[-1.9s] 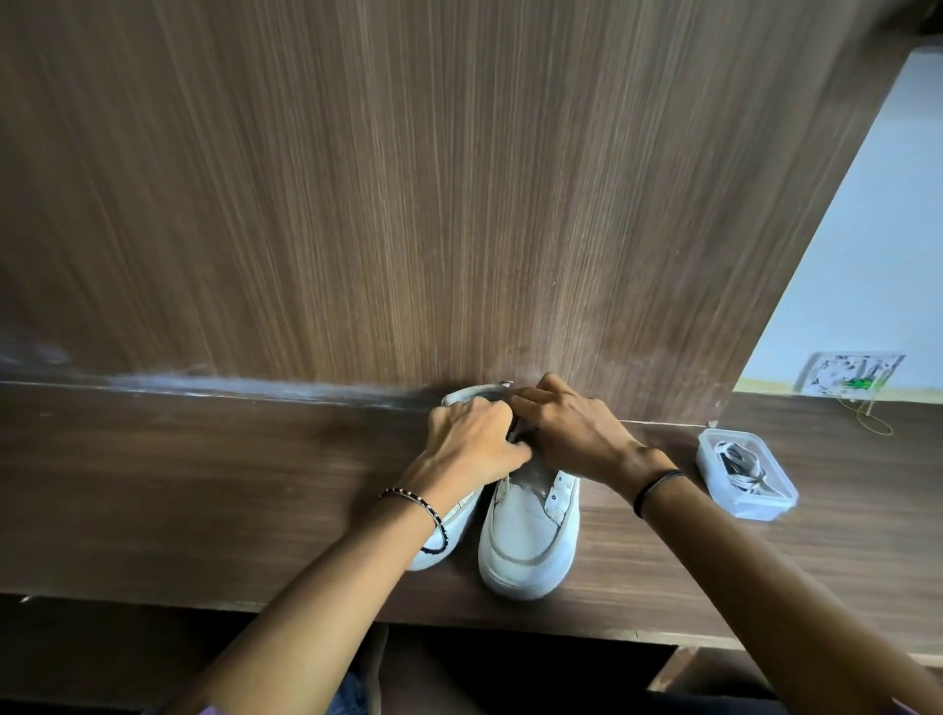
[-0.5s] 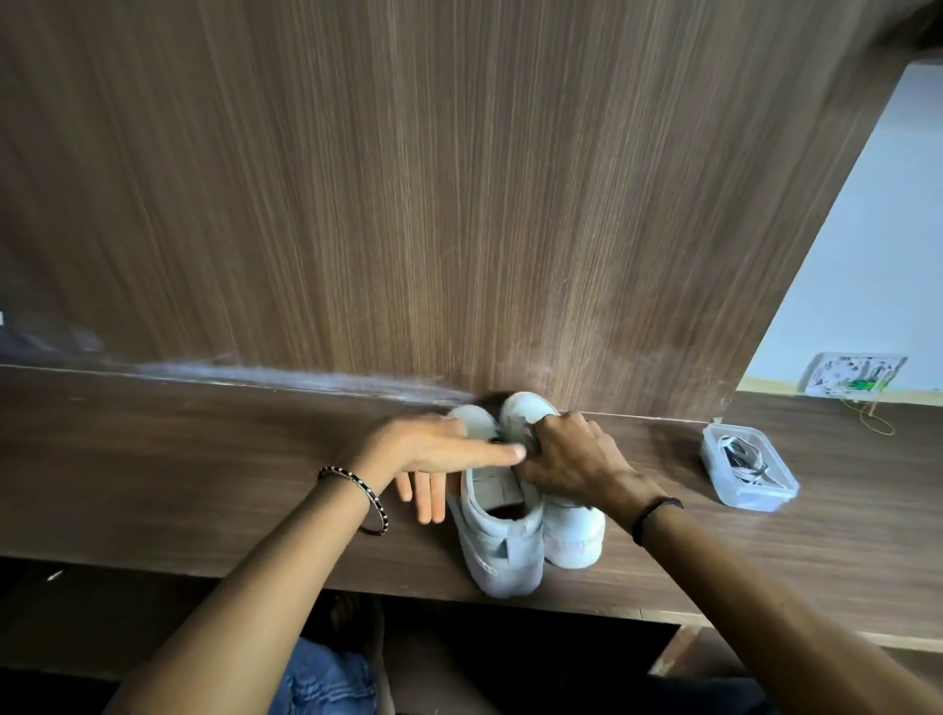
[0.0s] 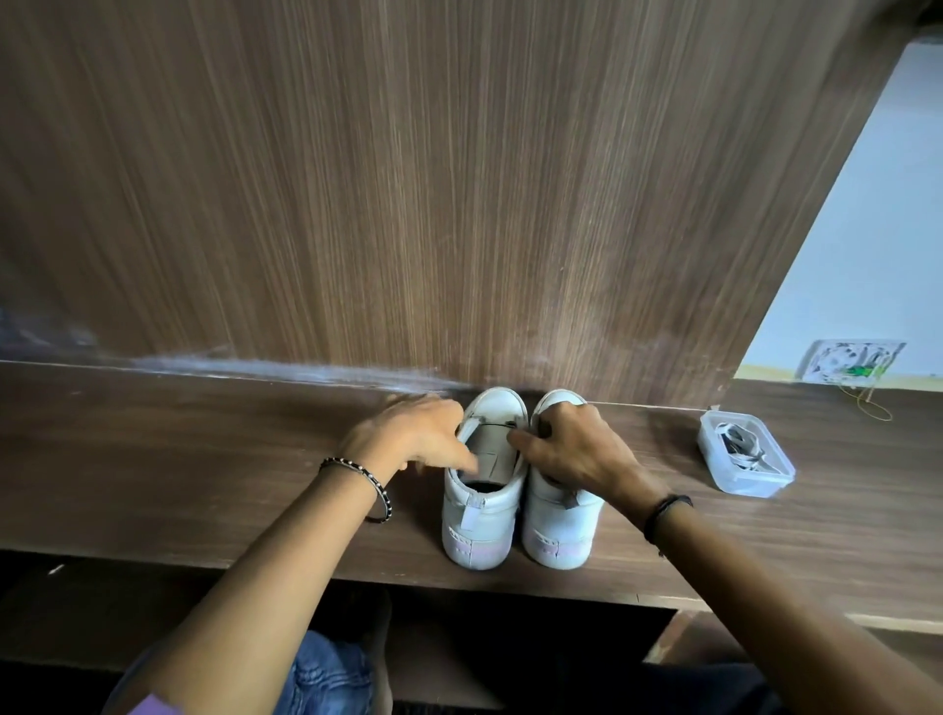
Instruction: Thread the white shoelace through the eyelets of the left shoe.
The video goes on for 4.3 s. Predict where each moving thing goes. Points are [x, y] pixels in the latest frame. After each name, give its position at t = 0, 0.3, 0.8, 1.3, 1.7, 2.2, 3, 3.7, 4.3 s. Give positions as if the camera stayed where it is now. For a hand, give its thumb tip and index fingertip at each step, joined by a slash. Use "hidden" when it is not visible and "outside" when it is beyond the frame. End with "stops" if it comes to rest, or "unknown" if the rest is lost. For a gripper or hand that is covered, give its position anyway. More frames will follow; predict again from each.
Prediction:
white shoelace: [743, 445] [743, 445] [743, 445] [743, 445] hidden hidden [743, 447] [603, 349] [492, 364]
left hand: [472, 465]/[443, 452] [464, 471]/[478, 408] [502, 422]/[508, 411] [593, 402]/[597, 396] [677, 433]/[669, 432] [686, 438]/[681, 441] [662, 424]/[657, 428] [566, 360]/[563, 372] [472, 301]/[490, 345]
right hand: [512, 432]/[546, 450] [511, 424]/[550, 450] [521, 403]/[555, 437] [607, 377]/[625, 401] [718, 409]/[719, 422] [723, 433]/[720, 436] [743, 427]/[743, 428] [631, 331]/[614, 320] [549, 358]/[545, 364]

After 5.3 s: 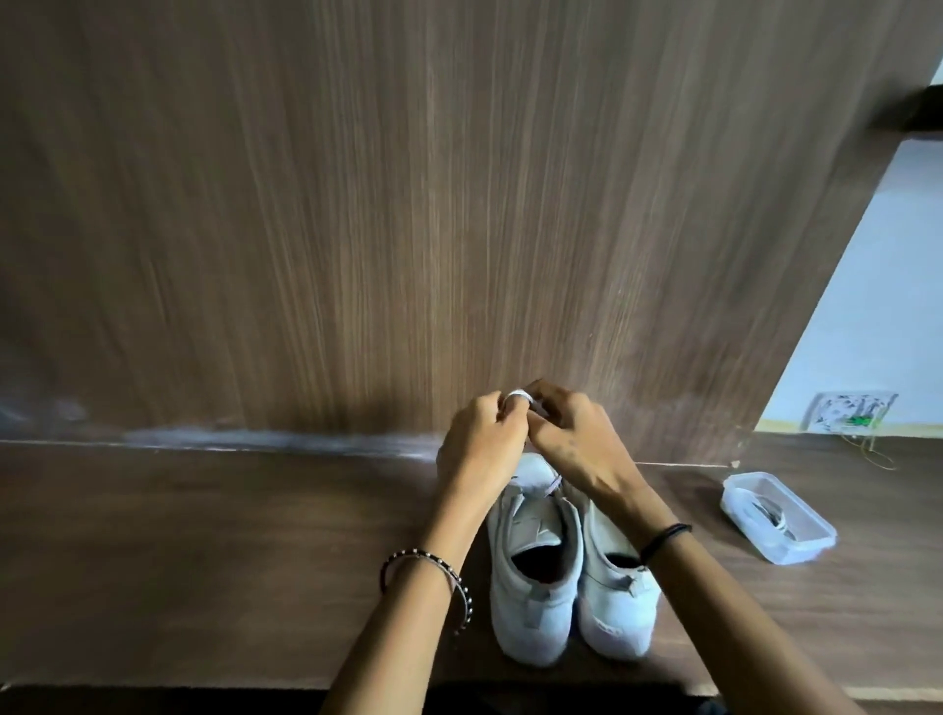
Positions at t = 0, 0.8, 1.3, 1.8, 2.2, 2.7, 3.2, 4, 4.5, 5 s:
white shoelace: [520, 401] [562, 477] [537, 494] [554, 486] [541, 486] [529, 487] [525, 485] [541, 487] [538, 485] [527, 486]
left hand: [518, 390]/[518, 415] [562, 443]/[582, 447] [564, 444]/[550, 461] [514, 506]/[506, 500] [507, 497]/[498, 505] [500, 492]/[507, 488] [497, 493]/[499, 492] [514, 493]/[514, 496] [500, 488]/[495, 495] [501, 482]/[500, 494]
right hand: [519, 413]/[511, 411] [568, 462]/[551, 408] [563, 450]/[560, 466] [557, 473]/[560, 490] [559, 479]/[541, 486] [551, 485]/[538, 489] [538, 479]/[518, 485] [557, 474]/[538, 478] [548, 481]/[529, 484] [530, 481]/[518, 480]

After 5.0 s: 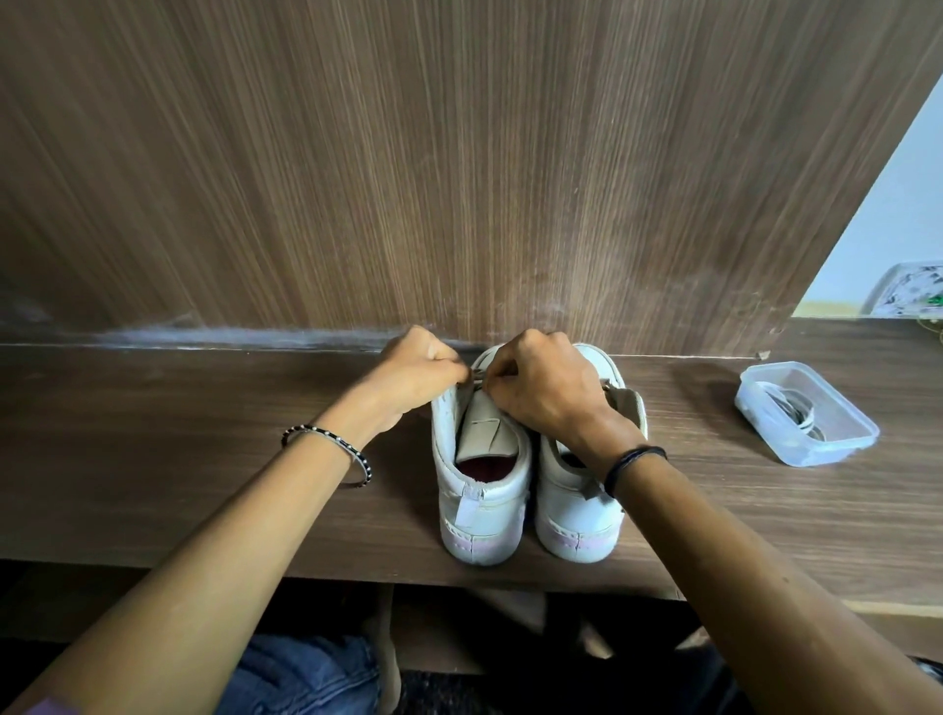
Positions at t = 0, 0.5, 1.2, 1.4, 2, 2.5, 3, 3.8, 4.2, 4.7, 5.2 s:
white sneaker: [483, 464] [484, 466] [485, 467] [484, 470] [484, 469] [484, 474] [484, 474] [484, 472] [485, 471] [481, 473] [451, 448]
white shoelace: [477, 377] [476, 375] [478, 379] [462, 377] [445, 388] [444, 379] [442, 384] [439, 373] [419, 344] [421, 380] [446, 374]
left hand: [461, 375]/[456, 388] [458, 377]/[449, 390] [459, 386]/[474, 383] [432, 357]/[447, 362] [459, 353]/[442, 366] [410, 317]/[404, 337] [429, 290]/[415, 314] [414, 302]/[423, 314] [342, 243]/[350, 254] [410, 324]/[414, 334] [423, 385]/[445, 387]
right hand: [494, 373]/[484, 373] [488, 379]/[489, 376] [495, 375]/[490, 369] [500, 377]/[496, 374] [500, 381]/[493, 378] [510, 381]/[493, 385] [508, 382]/[497, 382] [530, 380]/[516, 367] [525, 385]/[506, 364] [511, 391]/[522, 382] [499, 357]/[494, 356]

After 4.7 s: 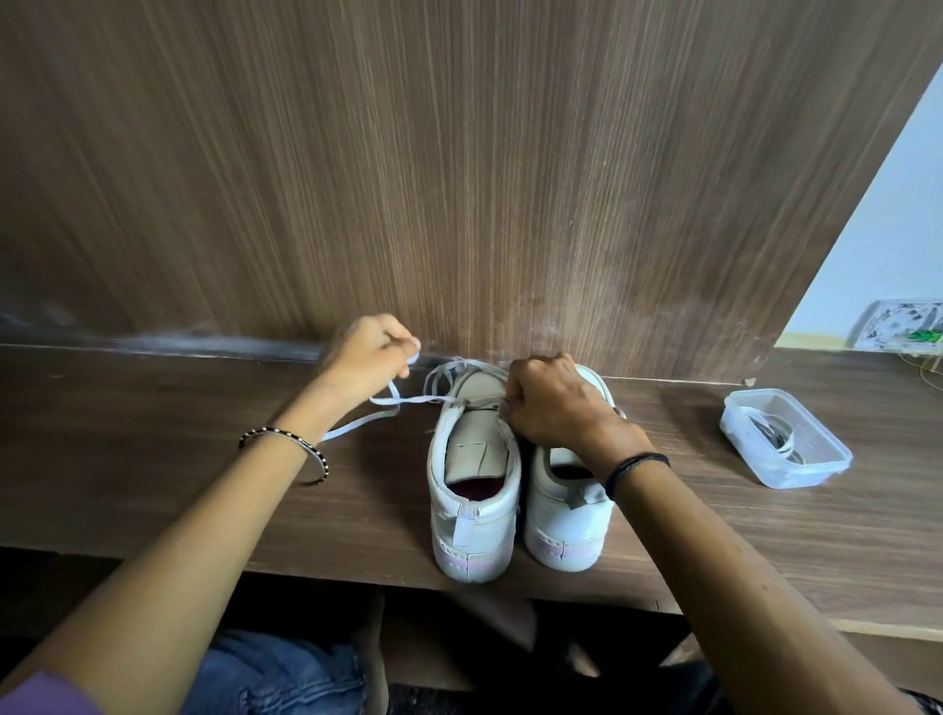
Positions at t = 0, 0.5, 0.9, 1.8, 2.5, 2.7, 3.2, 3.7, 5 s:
white sneaker: [474, 482] [446, 457] stops
white shoelace: [421, 392] [445, 388] [455, 386] [465, 334] [391, 374] [442, 335] [402, 328] [365, 418] [357, 449]
left hand: [413, 339]/[417, 349] [423, 398]/[444, 401] [439, 374]/[432, 392] [488, 297]/[491, 332] [386, 325]/[383, 317] [444, 288]/[460, 292] [391, 296]/[361, 328] [427, 320]/[443, 320] [437, 368]/[429, 387]
right hand: [506, 406]/[516, 398] [495, 373]/[490, 372] [500, 332]/[499, 329] [500, 302]/[500, 288] [493, 305]/[491, 310] [462, 319]/[457, 313] [478, 346]/[474, 348] [438, 345]/[440, 349] [438, 380]/[459, 383]

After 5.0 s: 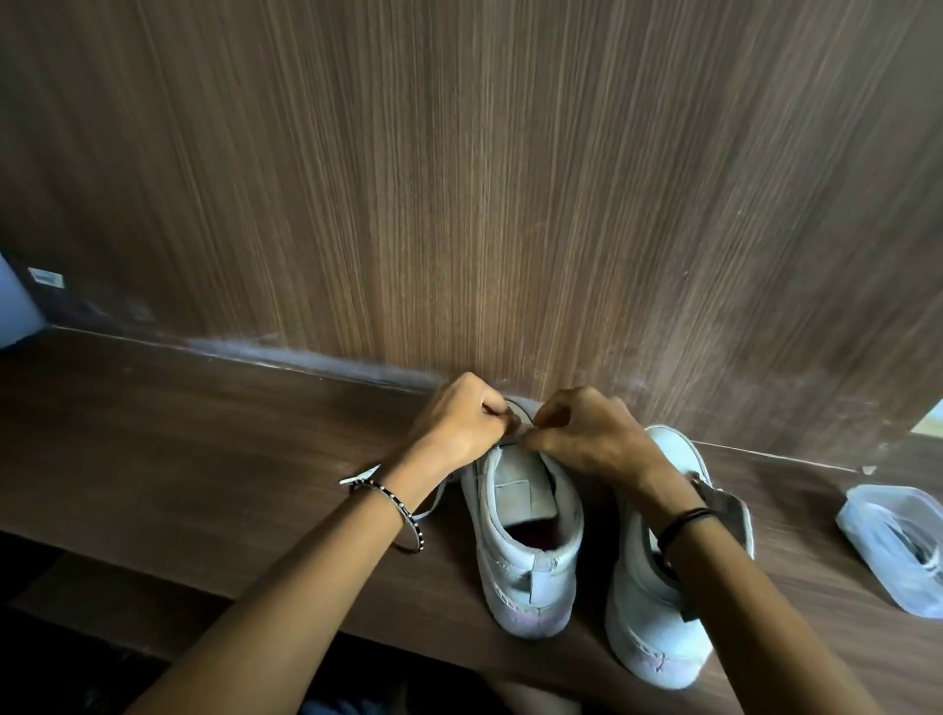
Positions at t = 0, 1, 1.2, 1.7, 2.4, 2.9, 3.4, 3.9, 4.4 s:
white shoelace: [420, 494] [380, 475] [391, 462] [401, 463] [529, 425] [491, 459] [506, 443] [496, 444] [525, 434]
left hand: [514, 415]/[503, 434] [533, 430]/[524, 444] [523, 426]/[511, 435] [542, 419]/[537, 420] [509, 420]/[512, 417] [495, 429]/[509, 430] [453, 422]/[485, 409] [448, 417]/[479, 404] [455, 428]/[482, 413]
right hand: [518, 431]/[538, 434] [559, 425]/[557, 429] [558, 424]/[554, 430] [562, 432]/[545, 439] [591, 392]/[572, 397] [593, 420]/[590, 434] [662, 323]/[657, 332] [580, 424]/[608, 445] [626, 371]/[616, 376]

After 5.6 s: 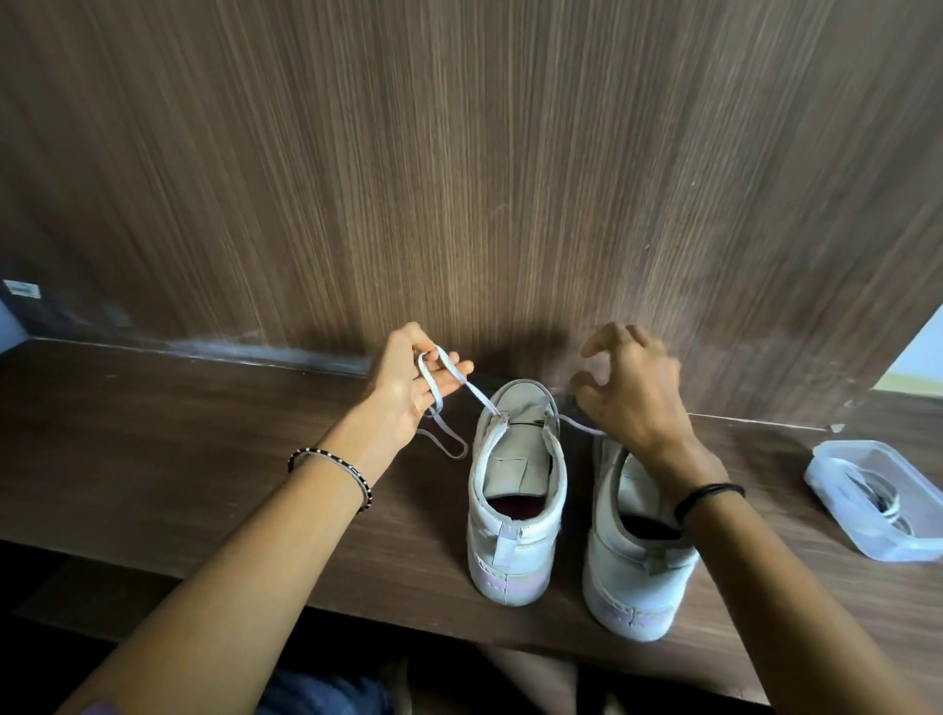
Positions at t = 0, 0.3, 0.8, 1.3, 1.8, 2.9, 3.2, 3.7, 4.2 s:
white shoelace: [471, 392] [490, 421] [490, 423] [495, 424] [498, 418] [495, 422] [494, 420] stops
left hand: [435, 351]/[443, 356] [497, 403]/[491, 407] [445, 426]/[470, 431] [501, 420]/[498, 420] [477, 411]/[490, 415] [491, 414]/[484, 430] [503, 417]/[489, 418] [500, 410]/[476, 421] [493, 380]/[477, 402]
right hand: [583, 375]/[588, 357] [552, 423]/[550, 411] [579, 423]/[598, 433] [568, 431]/[549, 419] [557, 409]/[559, 423] [547, 411]/[559, 429] [547, 417]/[544, 419] [544, 402]/[566, 432] [533, 388]/[553, 413]

